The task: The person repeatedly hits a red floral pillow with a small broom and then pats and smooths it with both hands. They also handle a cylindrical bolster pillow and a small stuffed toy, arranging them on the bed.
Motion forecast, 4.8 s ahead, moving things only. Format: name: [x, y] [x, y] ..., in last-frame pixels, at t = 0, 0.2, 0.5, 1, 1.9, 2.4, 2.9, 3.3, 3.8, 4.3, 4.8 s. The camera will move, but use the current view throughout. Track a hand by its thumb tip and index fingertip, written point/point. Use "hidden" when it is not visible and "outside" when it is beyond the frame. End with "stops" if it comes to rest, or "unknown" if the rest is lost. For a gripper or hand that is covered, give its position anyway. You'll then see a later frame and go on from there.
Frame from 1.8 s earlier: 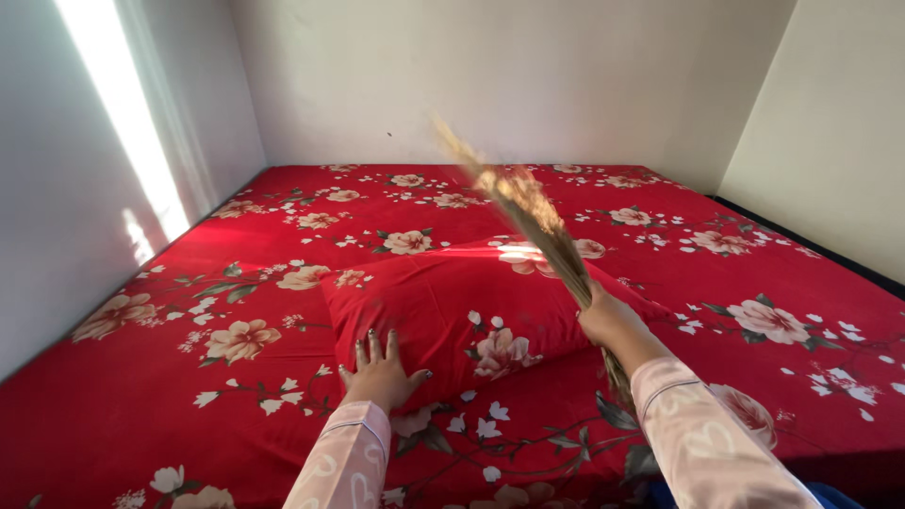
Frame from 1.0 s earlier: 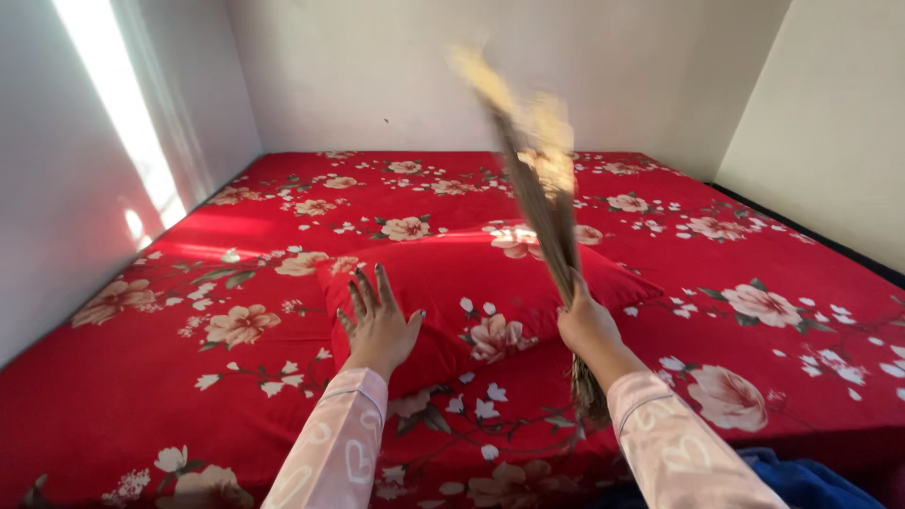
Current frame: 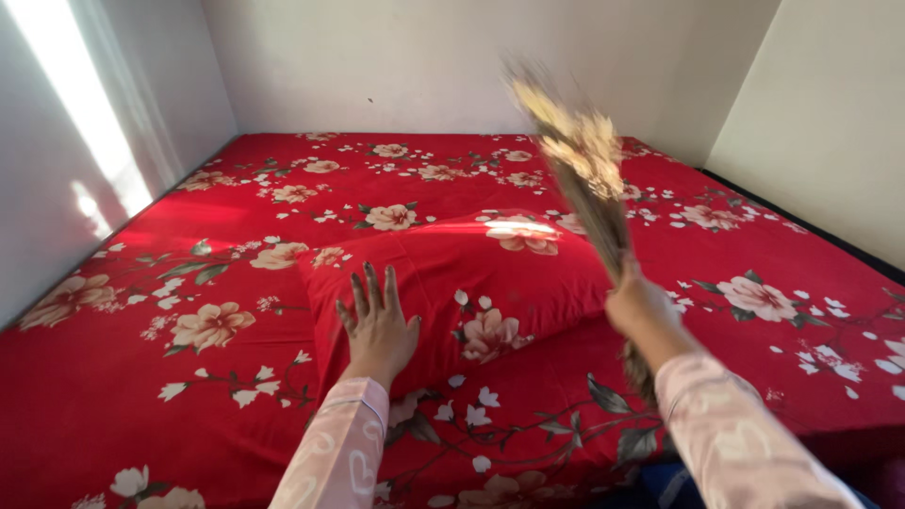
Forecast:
small straw broom: [597, 219] [477, 246] [604, 243] [542, 194] [548, 195] [470, 161] [692, 189] [494, 195] [737, 275] [623, 293] [554, 196]
red floral pillow: [452, 290] [452, 290] [452, 290] [457, 254] [243, 252] stops
left hand: [418, 319]/[385, 265] [447, 342]/[412, 295] [446, 348]/[407, 311] [363, 261]/[347, 289] [395, 278]/[360, 261] [470, 309]/[437, 288] [473, 289]/[439, 277] [450, 293]/[426, 289] [400, 248]/[358, 247] [425, 240]/[383, 213] [445, 281]/[412, 249]
right hand: [615, 291]/[634, 250] [558, 339]/[543, 292] [642, 306]/[643, 284] [579, 286]/[588, 250] [571, 275]/[574, 255] [516, 257]/[517, 245] [645, 229]/[652, 212] [572, 306]/[567, 284] [730, 328]/[747, 310] [692, 394]/[685, 375] [576, 285]/[585, 282]

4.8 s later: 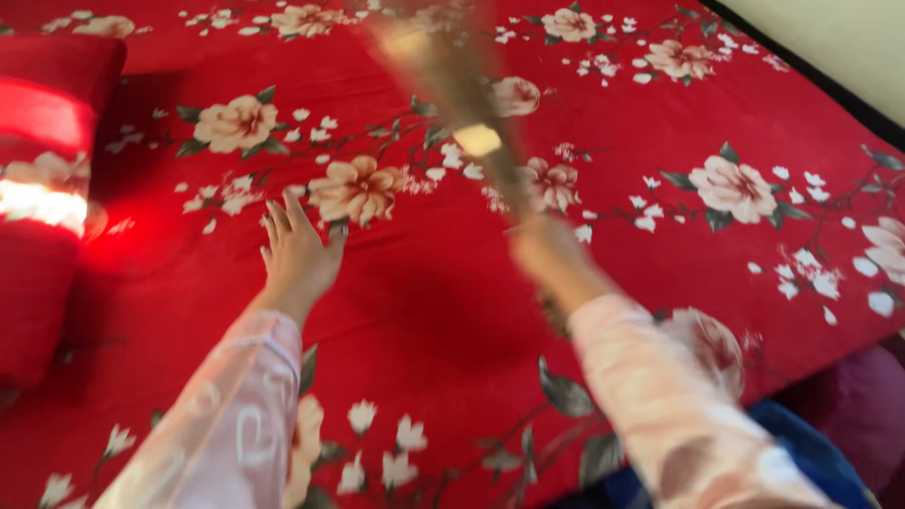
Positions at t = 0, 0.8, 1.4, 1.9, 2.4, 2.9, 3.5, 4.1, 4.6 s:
small straw broom: [481, 139] [688, 128] [816, 187] [642, 216] hidden hidden hidden hidden hidden
red floral pillow: [42, 198] [42, 198] [42, 198] [42, 198] outside outside outside outside outside
left hand: [340, 235]/[280, 191] [411, 256]/[380, 212] [376, 280]/[344, 231] [113, 250]/outside outside outside outside outside outside
right hand: [517, 224]/[529, 211] [677, 202]/[687, 179] [737, 251]/[777, 236] [206, 224]/[229, 192] [45, 262]/[137, 273] outside/[55, 243] outside/[0, 109] [6, 103]/[15, 121] outside

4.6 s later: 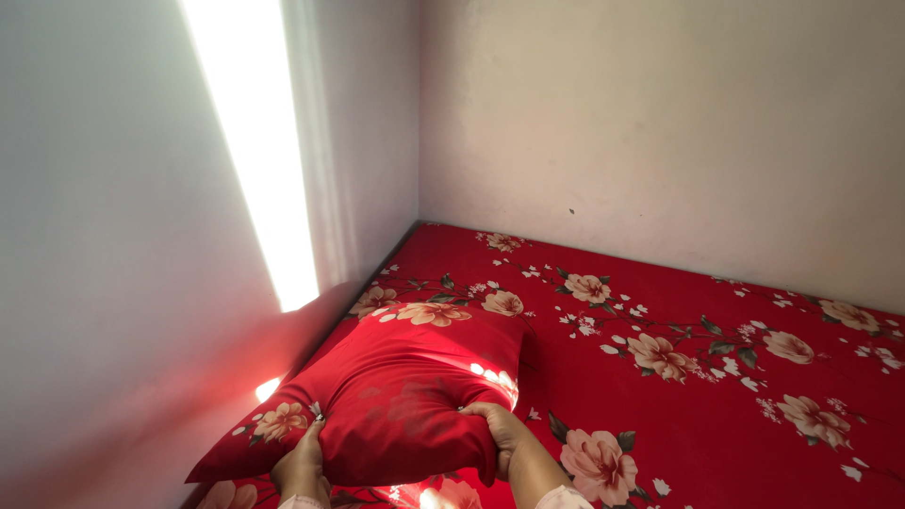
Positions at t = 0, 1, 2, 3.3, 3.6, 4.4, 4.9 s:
left hand: [320, 420]/[310, 456] [319, 413]/[309, 447] [326, 404]/[295, 454] stops

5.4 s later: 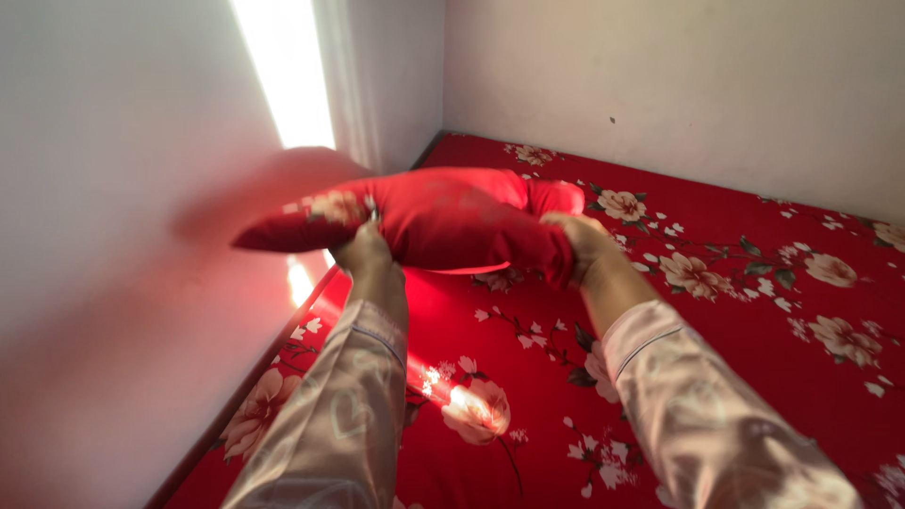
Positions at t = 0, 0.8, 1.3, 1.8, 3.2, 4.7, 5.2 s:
red floral pillow: [438, 216] [437, 247] stops
left hand: [375, 218]/[350, 221] [404, 300]/[399, 302] [545, 382]/[526, 357] outside unknown
right hand: [545, 220]/[541, 223] [509, 323]/[512, 317] [631, 419]/[618, 394] outside unknown

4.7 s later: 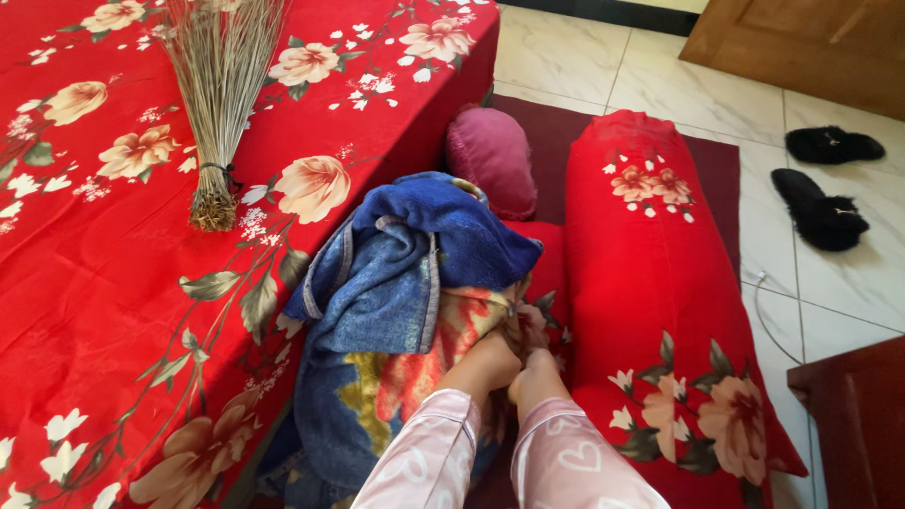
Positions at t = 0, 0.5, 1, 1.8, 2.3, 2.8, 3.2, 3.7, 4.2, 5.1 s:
small straw broom: [221, 96] [221, 96] [221, 96] [221, 96] [221, 96] [221, 96] [221, 96] [221, 96] [221, 96] outside
red floral pillow: [540, 290] [536, 297] [559, 284] [548, 212] outside outside outside outside outside outside
blue patterned blanket: [403, 325] [401, 317] [411, 307] [395, 291] [354, 235] stops
left hand: [533, 355]/[532, 329] [528, 342]/[538, 331] [525, 356]/[522, 320] [433, 232]/[458, 274] unknown
right hand: [527, 315]/[524, 309] [548, 310]/[546, 310] [541, 277]/[540, 282] [652, 138]/[633, 144] outside outside outside outside [149, 189]/[145, 164] outside

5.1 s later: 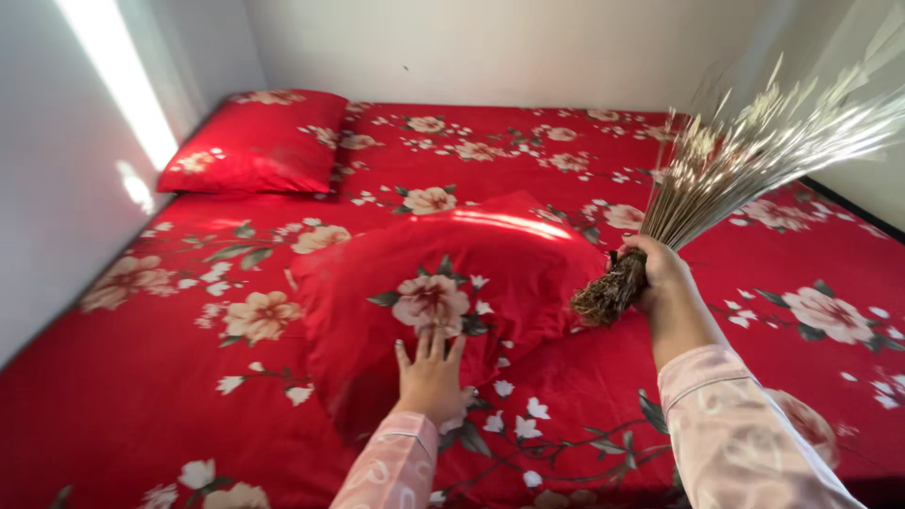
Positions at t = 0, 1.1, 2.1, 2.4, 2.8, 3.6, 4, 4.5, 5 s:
small straw broom: [707, 191] [457, 291] [664, 289] [502, 251] [720, 334] [663, 312] [663, 312] [663, 312] hidden
red floral pillow: [431, 297] [431, 297] [431, 297] [431, 297] [431, 297] [431, 297] [455, 302] [452, 303] [457, 295]
left hand: [468, 393]/[457, 332] [429, 394]/[417, 332] [423, 397]/[412, 328] [425, 397]/[413, 338] [409, 386]/[414, 348] [460, 270]/[454, 265] [451, 308]/[433, 276] [446, 282]/[421, 254] [435, 294]/[410, 263]
right hand: [629, 236]/[622, 240] [565, 380]/[542, 331] [683, 348]/[691, 310] [574, 347]/[570, 307] [720, 412]/[743, 372] [518, 170]/[546, 121] [450, 296]/[457, 265] [449, 256]/[454, 222] [443, 280]/[450, 248]

